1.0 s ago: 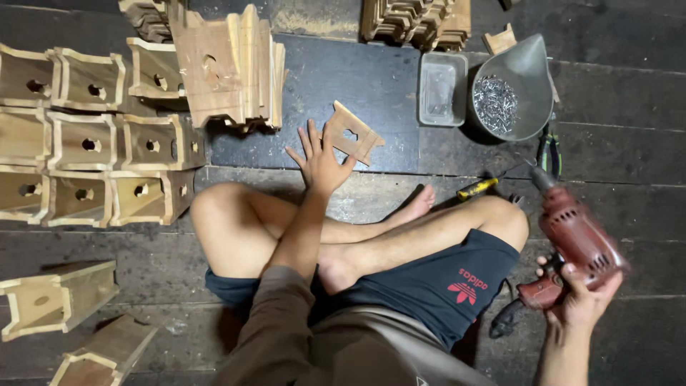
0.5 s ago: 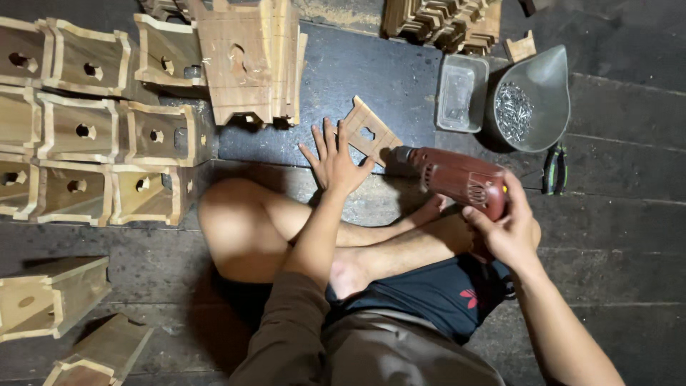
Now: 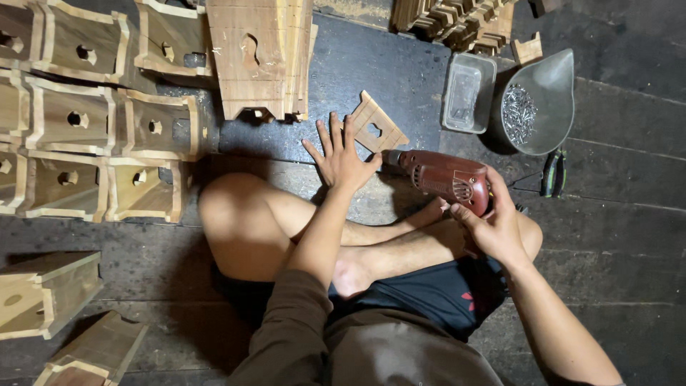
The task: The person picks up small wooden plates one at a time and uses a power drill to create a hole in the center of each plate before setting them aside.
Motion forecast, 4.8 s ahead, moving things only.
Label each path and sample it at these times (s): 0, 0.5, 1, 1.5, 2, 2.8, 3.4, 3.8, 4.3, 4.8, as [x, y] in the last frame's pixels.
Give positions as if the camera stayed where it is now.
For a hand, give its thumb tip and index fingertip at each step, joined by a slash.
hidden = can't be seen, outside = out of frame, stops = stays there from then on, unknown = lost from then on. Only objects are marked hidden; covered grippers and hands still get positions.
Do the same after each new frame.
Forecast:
red power drill: [442, 178] [437, 177] [418, 165] [419, 153] [396, 134] [381, 133] [408, 148] [405, 146] [398, 152] [497, 182]
left hand: [379, 157]/[348, 116] [379, 156]/[347, 116] [383, 160]/[347, 117] [368, 143]/[336, 116] [348, 137]/[338, 122] [366, 148]/[342, 120] [364, 150]/[339, 118] [364, 149]/[340, 118] [377, 154]/[341, 118] [387, 143]/[367, 114]
right hand: [454, 205]/[480, 162] [448, 205]/[474, 156] [437, 198]/[444, 142] [437, 183]/[452, 125] [412, 158]/[423, 107] [396, 164]/[399, 112] [422, 173]/[436, 120] [421, 175]/[431, 119] [415, 183]/[410, 134] [509, 220]/[539, 168]

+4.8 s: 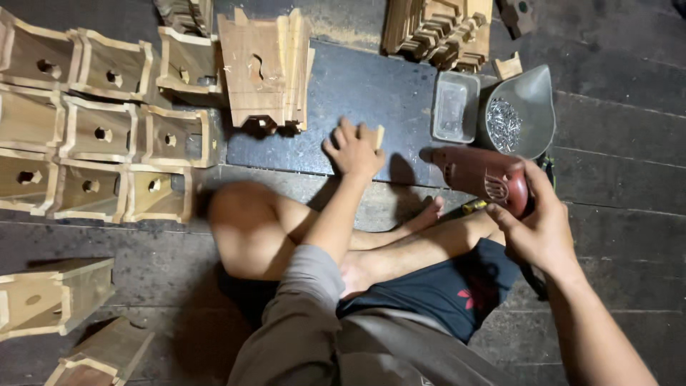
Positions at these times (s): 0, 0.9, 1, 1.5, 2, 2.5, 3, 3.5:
red power drill: [480, 175] [435, 177] [431, 176] [425, 173] [407, 171] [419, 174] [412, 154] [394, 147]
left hand: [382, 150]/[363, 125] [367, 165]/[351, 138] [369, 165]/[350, 137] [373, 162]/[350, 136] [378, 170]/[348, 138] [375, 178]/[351, 137] [351, 153]/[344, 137] [349, 155]/[341, 139]
right hand: [493, 209]/[516, 160] [449, 204]/[468, 163] [446, 200]/[465, 158] [436, 196]/[453, 151] [422, 203]/[428, 155] [438, 203]/[441, 157] [430, 179]/[442, 138] [407, 169]/[417, 122]

